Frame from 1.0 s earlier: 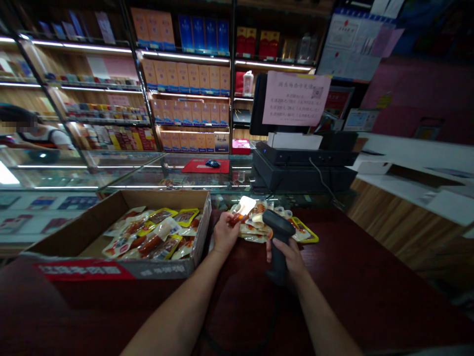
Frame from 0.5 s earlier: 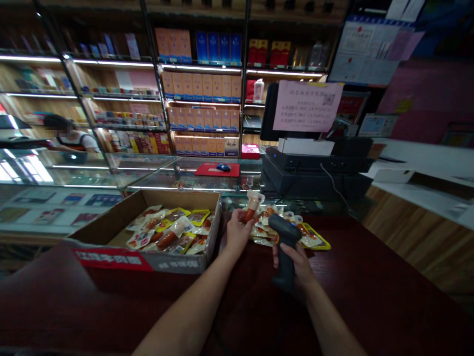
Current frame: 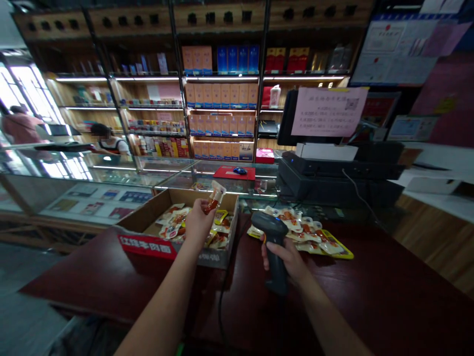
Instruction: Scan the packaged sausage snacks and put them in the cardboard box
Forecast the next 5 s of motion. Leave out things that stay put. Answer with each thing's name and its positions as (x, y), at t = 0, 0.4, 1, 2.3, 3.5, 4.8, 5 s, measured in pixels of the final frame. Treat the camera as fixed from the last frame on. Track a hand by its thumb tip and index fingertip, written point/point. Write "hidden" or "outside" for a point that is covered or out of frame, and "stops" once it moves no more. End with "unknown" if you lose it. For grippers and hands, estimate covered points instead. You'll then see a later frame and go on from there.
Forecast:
black handheld barcode scanner: (274, 246) (271, 249) (303, 247) (305, 248) (256, 251) (320, 250) (319, 250)
sausage snack in white wrapper: hidden hidden (266, 219) (267, 217) (193, 215) hidden hidden
left hand: (214, 210)/(208, 204) (223, 209)/(220, 202) (267, 222)/(259, 218) (257, 219)/(258, 222) (194, 209)/(193, 204) (290, 219)/(279, 218) (280, 222)/(274, 217)
right hand: (266, 243)/(262, 240) (264, 245)/(259, 242) (297, 242)/(293, 240) (298, 243)/(296, 243) (249, 248)/(245, 244) (313, 246)/(309, 244) (313, 246)/(309, 244)

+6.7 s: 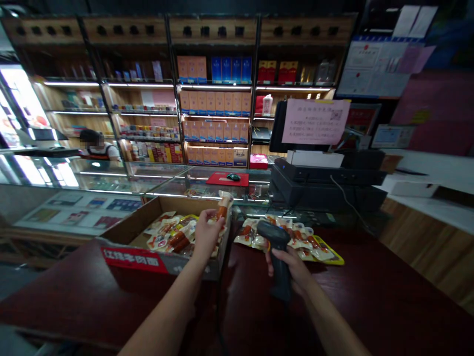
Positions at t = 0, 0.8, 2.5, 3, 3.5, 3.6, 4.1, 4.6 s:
black handheld barcode scanner: (278, 254) (274, 251) (296, 263) (295, 262) (255, 251) (249, 253) (251, 256) (291, 252)
sausage snack in white wrapper: (221, 211) (202, 218) (202, 218) (202, 218) hidden hidden hidden hidden
sausage snack in white wrapper: (247, 232) (247, 232) (269, 225) (268, 223) (216, 208) (201, 209) (193, 214) (185, 220)
left hand: (222, 218)/(216, 213) (241, 224)/(238, 215) (255, 227)/(258, 227) (249, 220)/(252, 221) (200, 210)/(202, 211) (190, 212)/(190, 212) (207, 216)/(202, 206) (251, 231)/(246, 228)
right hand: (271, 249)/(268, 248) (267, 248)/(266, 250) (289, 256)/(286, 257) (288, 255)/(284, 254) (247, 249)/(245, 248) (239, 251)/(237, 248) (243, 252)/(241, 250) (283, 246)/(283, 248)

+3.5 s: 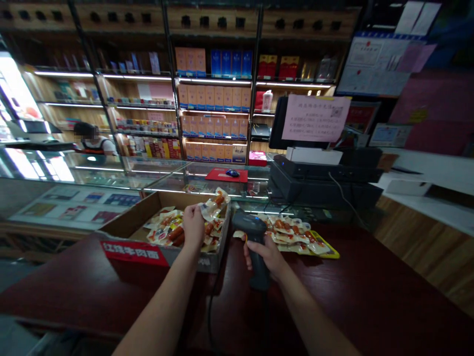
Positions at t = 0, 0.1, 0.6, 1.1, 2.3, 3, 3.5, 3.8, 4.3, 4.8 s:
black handheld barcode scanner: (254, 244) (248, 247) (251, 249) (289, 245) (290, 245) (275, 245) (237, 247) (240, 249) (287, 246) (284, 249)
sausage snack in white wrapper: (216, 204) (200, 204) (193, 209) (185, 215) (185, 215) (185, 215) hidden hidden hidden hidden
sausage snack in white wrapper: hidden hidden hidden (247, 223) (249, 218) (239, 206) (195, 211) (192, 211) (187, 212) (187, 212)
left hand: (199, 205)/(201, 206) (189, 207)/(189, 207) (207, 211)/(202, 201) (249, 226)/(245, 223) (251, 225)/(246, 217) (245, 217)/(237, 204) (195, 216)/(189, 200) (202, 209)/(200, 200) (247, 227)/(244, 225) (243, 225)/(243, 230)
right hand: (247, 242)/(245, 242) (239, 244)/(237, 242) (243, 246)/(240, 244) (282, 240)/(281, 242) (283, 241)/(282, 243) (268, 240)/(265, 240) (230, 243)/(226, 241) (233, 243)/(230, 242) (280, 241)/(278, 242) (277, 244)/(275, 244)

